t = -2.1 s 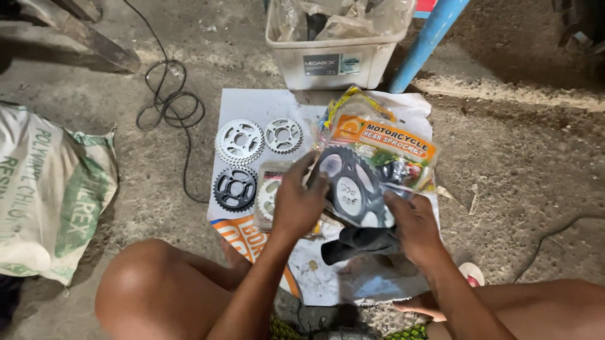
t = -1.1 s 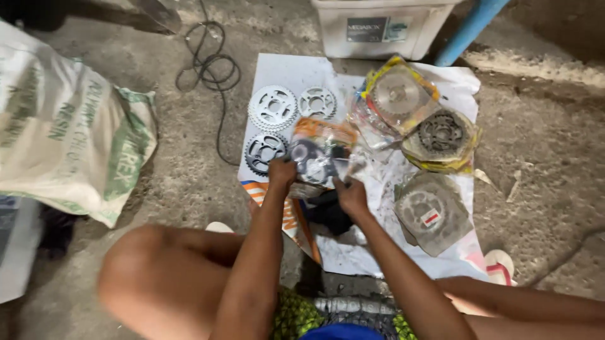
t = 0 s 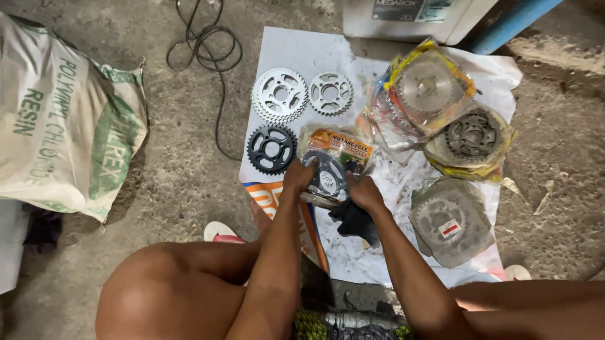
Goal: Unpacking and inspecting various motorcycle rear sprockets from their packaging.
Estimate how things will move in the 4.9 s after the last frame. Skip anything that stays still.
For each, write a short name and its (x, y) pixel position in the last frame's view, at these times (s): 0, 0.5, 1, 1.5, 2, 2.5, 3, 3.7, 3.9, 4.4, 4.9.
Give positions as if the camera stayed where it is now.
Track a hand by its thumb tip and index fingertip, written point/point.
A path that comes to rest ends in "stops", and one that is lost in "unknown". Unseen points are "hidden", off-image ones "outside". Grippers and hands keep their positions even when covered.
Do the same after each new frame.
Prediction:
packaged black sprocket with orange label: (333, 166) (333, 170) (349, 167) (380, 225) stops
black cloth rag: (356, 221) (355, 219) (360, 209) (438, 255) (436, 253) (432, 248) (434, 239) (416, 233) (421, 232) (592, 137) (436, 197)
silver sprocket: (441, 221) (441, 221) (441, 221) (450, 215) (445, 215) (430, 214) (415, 218) (400, 166) (402, 168) (501, 201) (547, 210)
clear plastic bag with red-white sticker: (447, 223) (447, 223) (447, 223) (453, 212) (452, 212) (439, 209) (444, 199) (418, 193) (416, 194) (438, 252) (438, 252)
left hand: (321, 158)/(303, 159) (331, 168)/(309, 165) (321, 145)/(302, 137) (409, 211)/(402, 205) (408, 211)/(401, 210) (402, 196)/(398, 193) (410, 205)/(400, 201) (369, 146)/(370, 153) (351, 130)/(354, 141) (388, 110)/(409, 124) (432, 168)/(437, 149)
right hand: (346, 173)/(356, 186) (336, 172)/(355, 178) (357, 178)/(373, 178) (444, 233)/(453, 230) (467, 231)/(473, 238) (467, 225)/(474, 229) (461, 209)/(466, 209) (445, 209)/(455, 213) (430, 202)/(465, 207) (598, 156)/outside (415, 245)/(424, 193)

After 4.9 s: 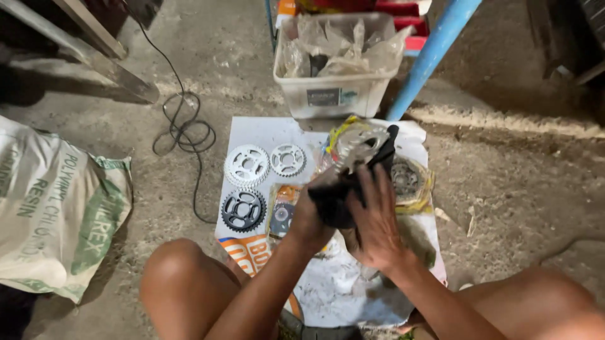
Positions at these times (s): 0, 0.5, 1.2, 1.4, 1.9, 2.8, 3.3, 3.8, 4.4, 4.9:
black cloth rag: (348, 187) (379, 182) (402, 154) (404, 144) (414, 154) (382, 244) (382, 188) (354, 197) (375, 240) (364, 189)
silver sprocket: (361, 153) (341, 168) (392, 191) (390, 191) (358, 173) (385, 173) (374, 187) (368, 181) (362, 166) (366, 177)
left hand: (338, 167)/(342, 157) (342, 202)/(340, 168) (380, 241)/(385, 201) (376, 234)/(378, 195) (325, 191)/(333, 169) (354, 214)/(375, 177) (347, 204)/(358, 176) (342, 198)/(351, 177) (345, 196)/(344, 165) (326, 183)/(334, 170)
right hand: (341, 222)/(342, 188) (394, 186)/(375, 186) (411, 188)/(399, 185) (409, 173)/(409, 152) (422, 168)/(425, 147) (413, 191)/(393, 180) (388, 200)/(385, 170) (360, 228)/(350, 207) (396, 199)/(377, 184) (359, 213)/(355, 192)

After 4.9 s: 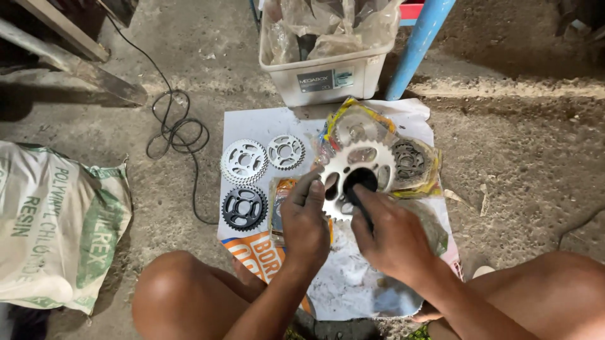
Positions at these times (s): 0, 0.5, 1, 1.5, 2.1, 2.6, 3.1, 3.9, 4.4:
black cloth rag: (360, 187) (350, 212) (380, 185) (362, 188) (385, 210) (373, 171) (361, 247) (366, 236) (383, 217)
silver sprocket: (358, 178) (361, 189) (334, 177) (337, 178) (355, 169) (326, 161) (346, 163) (360, 175) (349, 189)
left hand: (317, 185)/(325, 170) (321, 190)/(334, 181) (291, 173)/(309, 170) (295, 177)/(310, 172) (330, 199)/(344, 193) (292, 177)/(308, 177) (314, 185)/(328, 181) (335, 203)/(344, 192) (347, 208)/(351, 197)
right hand: (356, 214)/(351, 191) (348, 228)/(342, 206) (391, 195)/(385, 164) (361, 210)/(360, 184) (404, 171)/(391, 166) (384, 203)/(375, 163) (366, 211)/(352, 193) (388, 195)/(382, 166) (385, 196)/(383, 190)

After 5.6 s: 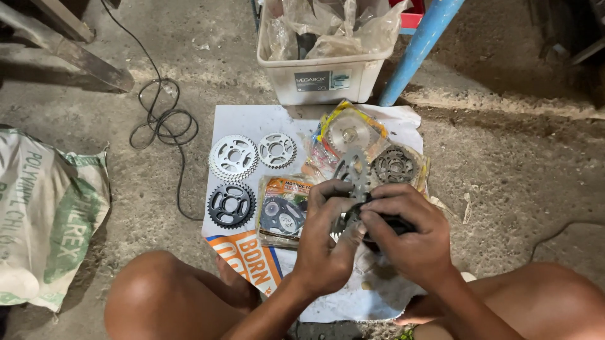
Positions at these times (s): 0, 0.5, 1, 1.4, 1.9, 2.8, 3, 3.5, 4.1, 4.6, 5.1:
black cloth rag: (388, 227) (379, 259) (377, 247) (368, 254) (372, 242) (354, 259) (359, 250) (347, 291) (376, 232) (352, 284) (374, 260)
silver sprocket: (350, 189) (347, 184) (377, 173) (342, 197) (328, 197) (331, 200) (330, 200) (332, 207) stops
left hand: (361, 228)/(361, 209) (367, 226)/(368, 210) (369, 219)/(375, 195) (334, 177)/(339, 157) (316, 175)/(332, 172) (326, 183)/(336, 176) (325, 182)/(333, 171) (327, 190)/(331, 163) (331, 188)/(338, 176) (333, 190)/(332, 174) (340, 193)/(337, 174)
right hand: (367, 221)/(368, 211) (369, 218)/(359, 193) (380, 214)/(376, 191) (371, 239)/(358, 206) (374, 226)/(369, 218) (353, 235)/(353, 223) (353, 234)/(356, 216) (363, 237)/(359, 226) (359, 238)/(361, 225) (365, 236)/(366, 233) (361, 242)/(349, 240)

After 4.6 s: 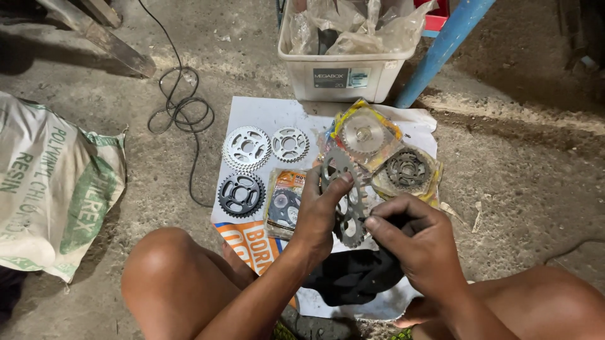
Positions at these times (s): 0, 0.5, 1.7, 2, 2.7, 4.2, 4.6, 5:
black cloth rag: (357, 274) (381, 252) (380, 258) (387, 242) (371, 290) (406, 230) (373, 270) (404, 236)
silver sprocket: (344, 196) (346, 198) (351, 200) (351, 200) (352, 199) (360, 200) stops
left hand: (345, 181)/(344, 166) (351, 184)/(349, 166) (355, 182)/(355, 169) (354, 181)/(354, 168) (359, 188)/(349, 162) (377, 184)/(358, 160) (376, 193)/(363, 160) (369, 198)/(365, 162)
right hand: (373, 228)/(375, 226) (369, 234)/(357, 232) (383, 227)/(384, 219) (382, 228)/(383, 216) (383, 229)/(372, 206) (381, 216)/(389, 209) (382, 231)/(385, 216) (402, 219)/(403, 206)

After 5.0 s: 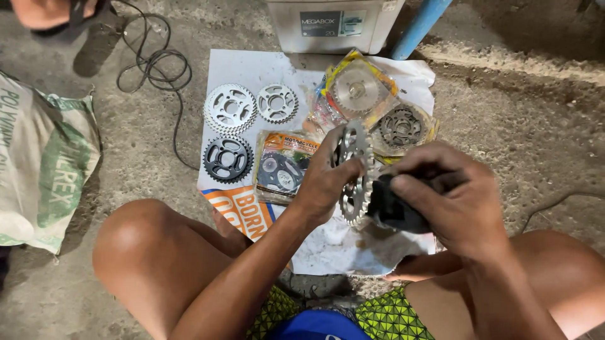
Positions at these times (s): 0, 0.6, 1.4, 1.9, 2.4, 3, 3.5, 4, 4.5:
black cloth rag: (399, 206) (387, 207) (385, 231) (379, 230) (372, 237) (403, 202) (386, 232) (376, 234) (390, 219)
silver sprocket: (354, 172) (355, 172) (356, 174) (354, 172) (354, 174) (354, 173) (357, 173) (360, 175) (368, 167)
left hand: (360, 165)/(356, 125) (358, 162)/(355, 132) (364, 169)/(354, 129) (363, 170)/(348, 127) (357, 170)/(352, 125) (361, 166)/(353, 127) (365, 175)/(345, 124) (363, 183)/(361, 116) (374, 176)/(360, 130)
right hand: (397, 187)/(399, 174) (375, 195)/(374, 179) (388, 194)/(380, 171) (375, 199)/(362, 192) (378, 202)/(363, 189) (377, 190)/(375, 175) (387, 197)/(381, 174) (386, 209)/(376, 190) (394, 202)/(380, 181)

